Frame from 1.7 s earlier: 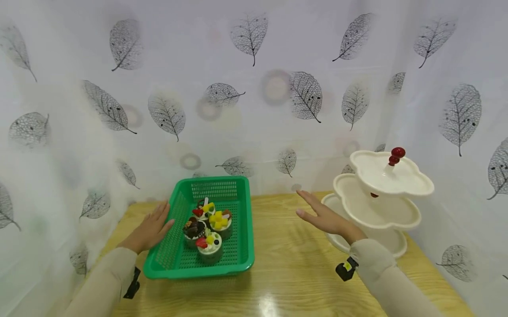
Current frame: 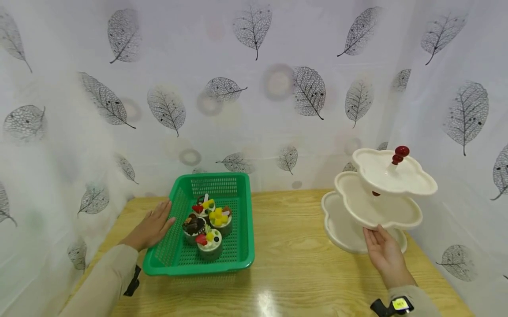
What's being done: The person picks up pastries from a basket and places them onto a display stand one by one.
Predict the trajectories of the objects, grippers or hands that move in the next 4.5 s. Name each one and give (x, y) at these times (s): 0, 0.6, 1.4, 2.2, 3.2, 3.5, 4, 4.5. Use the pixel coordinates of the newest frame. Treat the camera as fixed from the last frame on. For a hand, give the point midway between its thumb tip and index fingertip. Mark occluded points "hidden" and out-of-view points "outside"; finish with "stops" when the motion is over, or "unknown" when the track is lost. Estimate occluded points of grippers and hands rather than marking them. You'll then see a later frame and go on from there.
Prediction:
white three-tier display stand: (379, 200) (369, 199) (316, 198) (297, 199) stops
right hand: (378, 221) (366, 224) (311, 224) (293, 226) (286, 226) (271, 229) (225, 224) (214, 235)

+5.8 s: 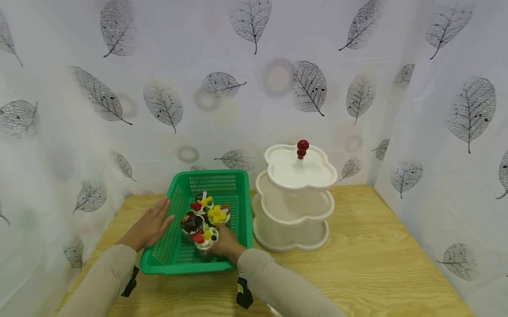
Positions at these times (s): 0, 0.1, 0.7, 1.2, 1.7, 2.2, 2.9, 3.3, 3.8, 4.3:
pink cup cake with strawberry and blueberry: (206, 240) (206, 240) (202, 239) (207, 229) (223, 200) (258, 167) (290, 157) (290, 162) stops
right hand: (207, 242) (206, 243) (204, 241) (209, 228) (226, 199) (259, 167) (291, 157) (291, 162) stops

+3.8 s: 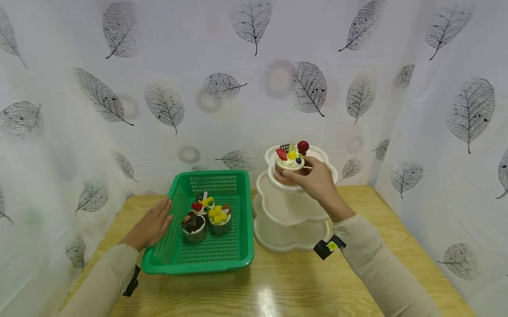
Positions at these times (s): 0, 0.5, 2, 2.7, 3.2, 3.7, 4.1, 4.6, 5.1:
right hand: (292, 164) (292, 164) (244, 156) (216, 185) (219, 202) (219, 210) (220, 213) (220, 214) (219, 219)

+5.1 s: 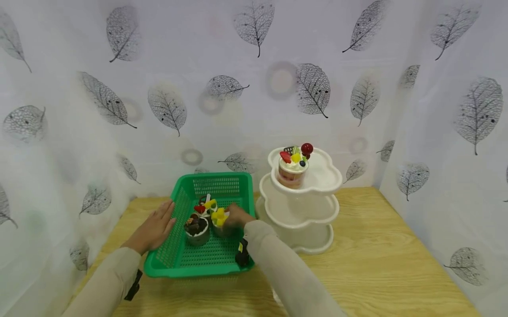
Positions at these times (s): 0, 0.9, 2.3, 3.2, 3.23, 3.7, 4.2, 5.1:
cup cake with yellow mango cubes: (221, 221) (222, 221) (242, 207) (282, 209) (284, 209) (301, 207) (321, 206) (323, 205)
right hand: (222, 221) (222, 222) (242, 207) (283, 207) (284, 207) (304, 205) (324, 202) (324, 199)

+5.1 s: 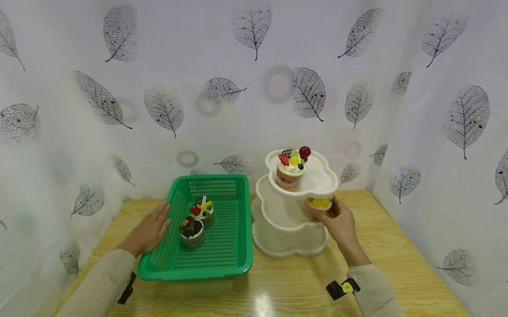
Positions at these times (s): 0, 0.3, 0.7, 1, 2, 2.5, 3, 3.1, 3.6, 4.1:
right hand: (319, 201) (320, 201) (321, 201) (325, 209) (231, 218) (203, 215) (202, 221) (203, 221) (201, 228) (198, 230)

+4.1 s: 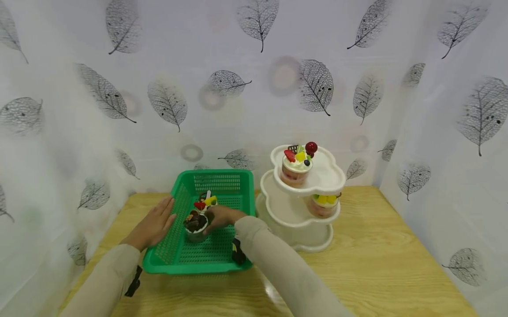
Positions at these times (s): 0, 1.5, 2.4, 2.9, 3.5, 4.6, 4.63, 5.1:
chocolate cup cake: (196, 226) (195, 231) (197, 231) (194, 221) (216, 208) (280, 207) (281, 207) (292, 207)
right hand: (202, 226) (197, 227) (197, 229) (195, 221) (219, 208) (283, 207) (285, 207) (294, 202)

